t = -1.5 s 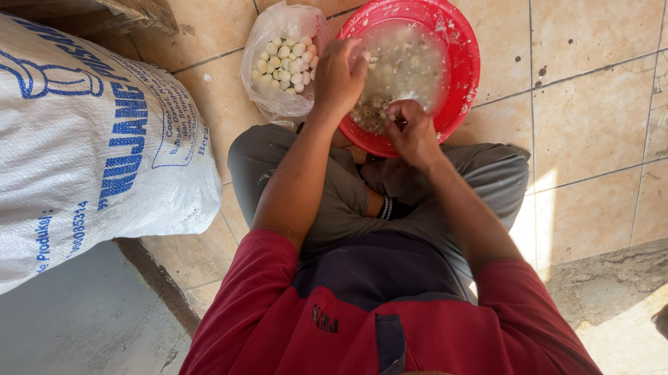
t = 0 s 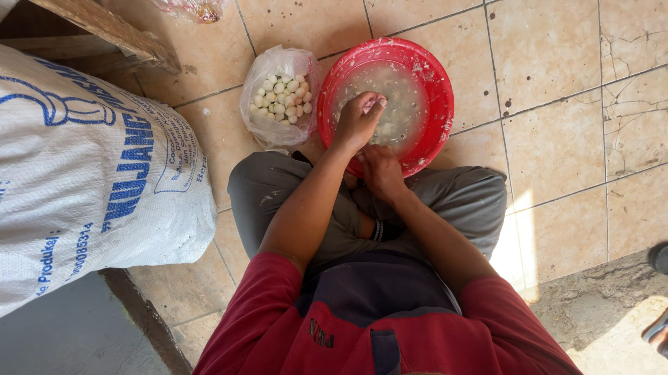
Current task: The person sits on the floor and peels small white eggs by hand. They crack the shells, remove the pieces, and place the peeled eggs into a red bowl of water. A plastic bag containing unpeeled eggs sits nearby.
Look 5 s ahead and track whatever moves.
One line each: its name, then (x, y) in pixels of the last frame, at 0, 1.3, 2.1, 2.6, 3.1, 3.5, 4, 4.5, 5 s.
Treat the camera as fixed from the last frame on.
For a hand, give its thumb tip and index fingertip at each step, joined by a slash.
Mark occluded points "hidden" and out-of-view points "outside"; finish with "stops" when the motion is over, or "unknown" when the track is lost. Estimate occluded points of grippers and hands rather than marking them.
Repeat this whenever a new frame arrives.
small speckled quail egg: (381, 101) (399, 113) (409, 114) stops
left hand: (384, 99)/(384, 99) (397, 111)/(400, 102) (404, 116)/(408, 103) (401, 117)/(407, 106) (404, 120)/(410, 110) (397, 113)/(409, 105) (400, 119)/(408, 113) (395, 115)/(406, 106) (400, 120)/(407, 110)
right hand: (361, 158)/(359, 153) (407, 113)/(408, 108) (418, 113)/(422, 109) (416, 121)/(419, 114) (418, 120)/(419, 116) (426, 115)/(429, 111) (415, 119)/(417, 114) (426, 115)/(426, 111) (418, 118)/(417, 111)

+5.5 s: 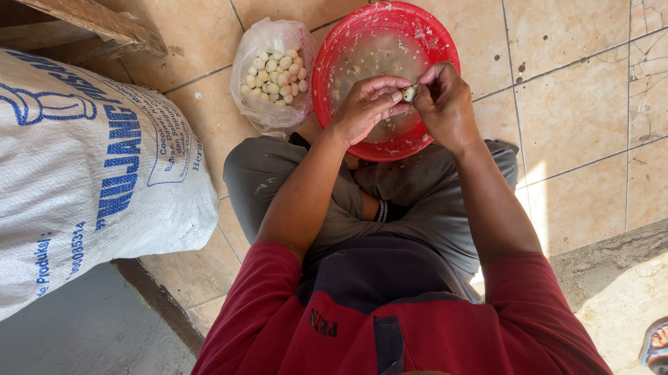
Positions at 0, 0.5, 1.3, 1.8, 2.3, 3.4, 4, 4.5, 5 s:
left hand: (396, 95)/(405, 86) (390, 88)/(397, 79) (393, 95)/(396, 85) (397, 97)/(398, 89) (393, 90)/(404, 83) (395, 98)/(395, 86) (396, 88)/(410, 78) (393, 85)/(400, 73) (404, 100)/(409, 79)

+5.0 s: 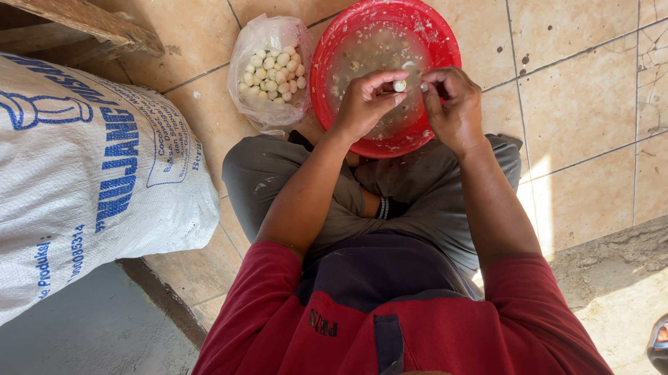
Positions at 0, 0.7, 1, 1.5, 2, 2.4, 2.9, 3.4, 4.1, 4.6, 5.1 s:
small speckled quail egg: (400, 85) (404, 91) (398, 92) (406, 85) (405, 89) (407, 90) (406, 88) (398, 90) (284, 70) hidden hidden
left hand: (402, 97)/(407, 76) (405, 99)/(410, 77) (406, 102)/(412, 78) (404, 93)/(412, 69) (404, 95)/(406, 80) (406, 98)/(409, 84) (404, 95)/(410, 73) (397, 89)/(408, 76) (277, 52)/(281, 54) (277, 40)/(268, 31) (360, 98)/(363, 76)
right hand: (424, 85)/(426, 80) (420, 92)/(417, 88) (420, 91)/(419, 86) (414, 93)/(417, 86) (415, 91)/(416, 85) (415, 89)/(420, 84) (416, 91)/(426, 83) (431, 78)/(431, 75) (412, 91)/(409, 81) (351, 72)/(344, 65) (393, 94)/(399, 80)

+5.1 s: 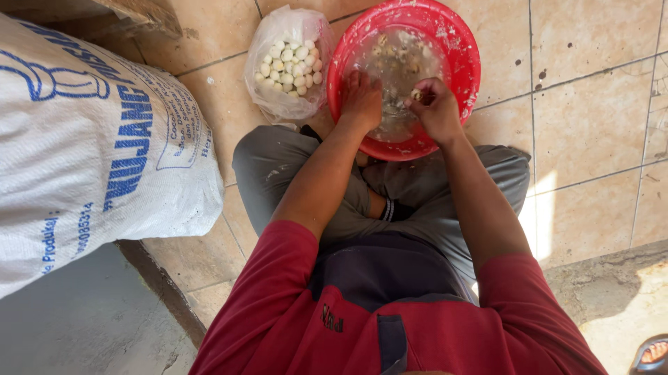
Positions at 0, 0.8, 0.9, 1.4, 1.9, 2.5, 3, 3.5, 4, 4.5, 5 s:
small speckled quail egg: (417, 95) (421, 108) (422, 109) (420, 109) (417, 104) (419, 113) (423, 112) (427, 115) (423, 104) (423, 110) (427, 107)
left hand: (373, 103)/(378, 81) (418, 111)/(422, 96) (420, 114)/(423, 99) (414, 105)/(425, 95) (409, 106)/(422, 93) (419, 119)/(424, 103) (419, 119)/(426, 103) (414, 111)/(430, 101) (412, 109)/(420, 92) (421, 121)/(421, 103) (419, 114)/(427, 96)
right hand: (407, 102)/(414, 89) (435, 110)/(434, 104) (431, 112)/(435, 104) (436, 110)/(439, 104) (443, 104)/(442, 99) (430, 114)/(432, 110) (435, 111)/(440, 107) (443, 108)/(447, 102) (437, 108)/(442, 103) (434, 108)/(437, 100) (443, 105)/(447, 97)

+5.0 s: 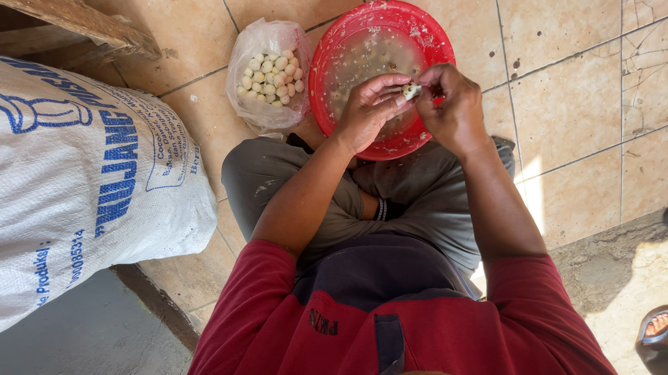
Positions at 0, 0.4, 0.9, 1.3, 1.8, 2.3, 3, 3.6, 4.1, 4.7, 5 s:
small speckled quail egg: (409, 92) (405, 100) (403, 91) (404, 92) (401, 93) (400, 101) (409, 108) (408, 101) (408, 105) stops
left hand: (402, 100)/(408, 81) (399, 93)/(409, 88) (391, 88)/(404, 78) (395, 91)/(403, 81) (391, 86)/(404, 81) (396, 95)/(403, 93) (403, 105)/(411, 101) (398, 101)/(408, 89) (399, 101)/(407, 96) stops
right hand: (424, 88)/(426, 79) (424, 93)/(424, 86) (437, 82)/(435, 78) (402, 105)/(412, 84) (428, 81)/(430, 78) (414, 99)/(411, 93) (423, 98)/(421, 94) (427, 94)/(427, 88) (419, 98)/(419, 92) (419, 101)/(421, 93) (416, 103)/(418, 93)

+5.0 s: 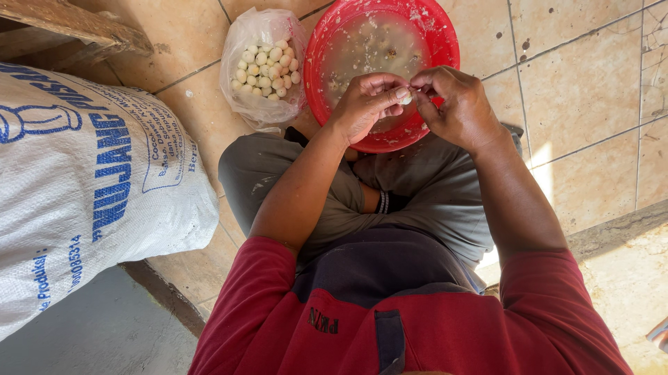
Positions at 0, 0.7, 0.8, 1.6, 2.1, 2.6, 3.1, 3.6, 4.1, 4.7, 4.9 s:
small speckled quail egg: (404, 97) (409, 93) (409, 93) (401, 90) (398, 80) (397, 80) (398, 81) (403, 87) (375, 72) hidden hidden
left hand: (400, 91)/(407, 88) (401, 95)/(411, 83) (402, 96)/(412, 83) (400, 88)/(409, 74) (394, 81)/(402, 62) (401, 87)/(401, 68) (404, 87)/(404, 70) (403, 86)/(410, 74) (369, 67)/(382, 61) (260, 46)/(253, 52) (339, 59)/(324, 44)
right hand: (415, 92)/(417, 83) (420, 87)/(423, 84) (422, 87)/(424, 84) (422, 84)/(423, 80) (421, 82)/(421, 76) (407, 83)/(409, 76) (408, 82)/(412, 74) (419, 89)/(417, 80) (429, 69)/(426, 65) (388, 56)/(388, 38) (375, 77)/(373, 60)

